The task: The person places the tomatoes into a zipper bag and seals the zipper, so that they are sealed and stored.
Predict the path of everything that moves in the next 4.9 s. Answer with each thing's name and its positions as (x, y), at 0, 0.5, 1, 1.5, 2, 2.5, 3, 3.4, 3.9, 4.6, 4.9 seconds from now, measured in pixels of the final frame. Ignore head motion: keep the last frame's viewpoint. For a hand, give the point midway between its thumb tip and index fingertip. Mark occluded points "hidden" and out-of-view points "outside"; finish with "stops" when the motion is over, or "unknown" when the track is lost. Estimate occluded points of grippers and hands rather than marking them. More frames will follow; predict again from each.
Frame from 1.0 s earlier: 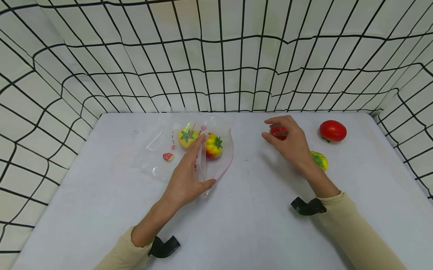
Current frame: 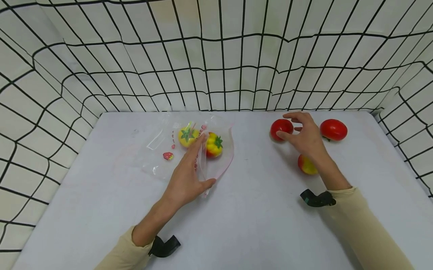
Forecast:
red tomato with yellow top: (281, 130) (281, 130) (281, 130) (282, 131) (279, 130) (274, 127) (268, 131) (262, 135) (257, 141) (251, 147) (248, 149)
right hand: (272, 125) (274, 126) (274, 125) (271, 130) (270, 128) (267, 125) (261, 129) (256, 134) (251, 139) (246, 146) (242, 149)

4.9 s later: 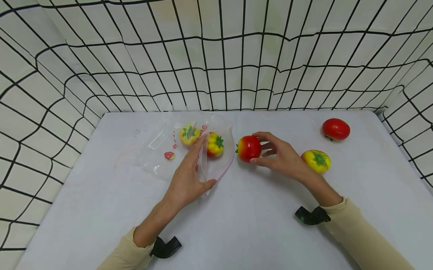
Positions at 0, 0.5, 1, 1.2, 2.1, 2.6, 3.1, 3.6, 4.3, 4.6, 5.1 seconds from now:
red tomato with yellow top: (249, 149) (243, 151) (237, 153) (236, 154) (230, 154) (228, 150) (226, 148) (225, 146) (220, 147) stops
yellow-red tomato with green leaves: (214, 145) (214, 145) (214, 145) (214, 145) (214, 145) (211, 144) (208, 142) (205, 140) (201, 135) stops
yellow tomato with green leaves: (190, 135) (190, 135) (190, 135) (190, 135) (190, 135) (190, 133) (188, 132) (186, 132) (184, 129) stops
right hand: (243, 149) (238, 152) (233, 153) (231, 154) (225, 155) (224, 152) (224, 150) (224, 150) (221, 153) stops

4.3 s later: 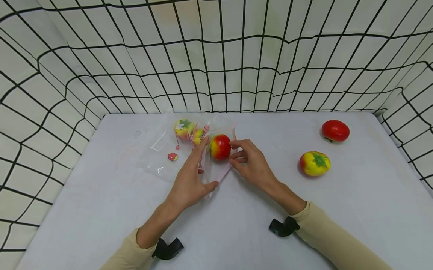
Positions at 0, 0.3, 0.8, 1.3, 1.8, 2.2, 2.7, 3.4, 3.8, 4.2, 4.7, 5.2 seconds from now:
right hand: (221, 155) (219, 155) (220, 155) (227, 153) (239, 148) (251, 142) (268, 140) (287, 143) (298, 146) (303, 149) (305, 156) (304, 161)

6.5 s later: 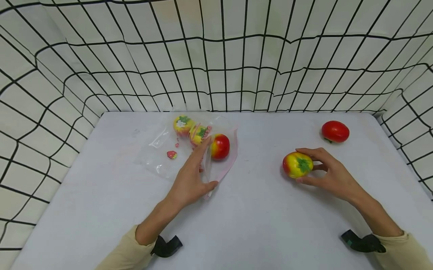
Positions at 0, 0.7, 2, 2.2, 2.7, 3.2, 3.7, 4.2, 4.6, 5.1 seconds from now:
yellow-red tomato with green leaves: (298, 165) (286, 163) (259, 165) (257, 165) (251, 161) (245, 161) (238, 162) (234, 161) (231, 163) (226, 163)
right hand: (288, 165) (279, 163) (253, 166) (251, 165) (245, 161) (241, 162) (233, 163) (230, 163) (227, 164) (223, 163)

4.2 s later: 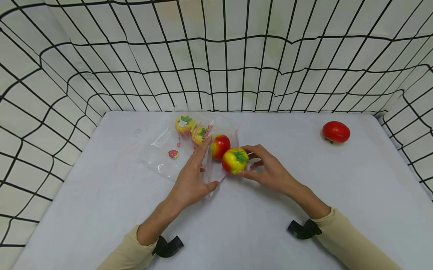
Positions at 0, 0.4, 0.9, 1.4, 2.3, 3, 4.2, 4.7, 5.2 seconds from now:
yellow-red tomato with green leaves: (235, 160) (232, 162) (227, 162) (223, 162) (220, 158) (218, 158) (214, 164) stops
yellow tomato with green leaves: (185, 124) (185, 124) (185, 124) (183, 122) (182, 119) stops
right hand: (231, 162) (228, 164) (224, 163) (220, 162) (217, 159) (214, 159) (213, 162) (212, 163) (223, 159)

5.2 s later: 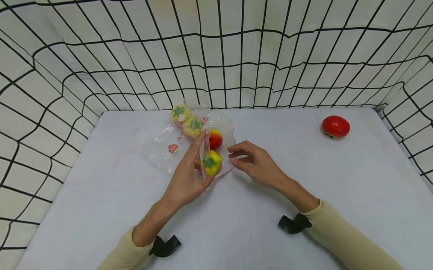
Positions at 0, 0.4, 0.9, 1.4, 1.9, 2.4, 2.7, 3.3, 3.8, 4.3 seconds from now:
right hand: (222, 157) (238, 151) (252, 146) (269, 138) (284, 131) (296, 127) (302, 126) (312, 124) (320, 122) (326, 120)

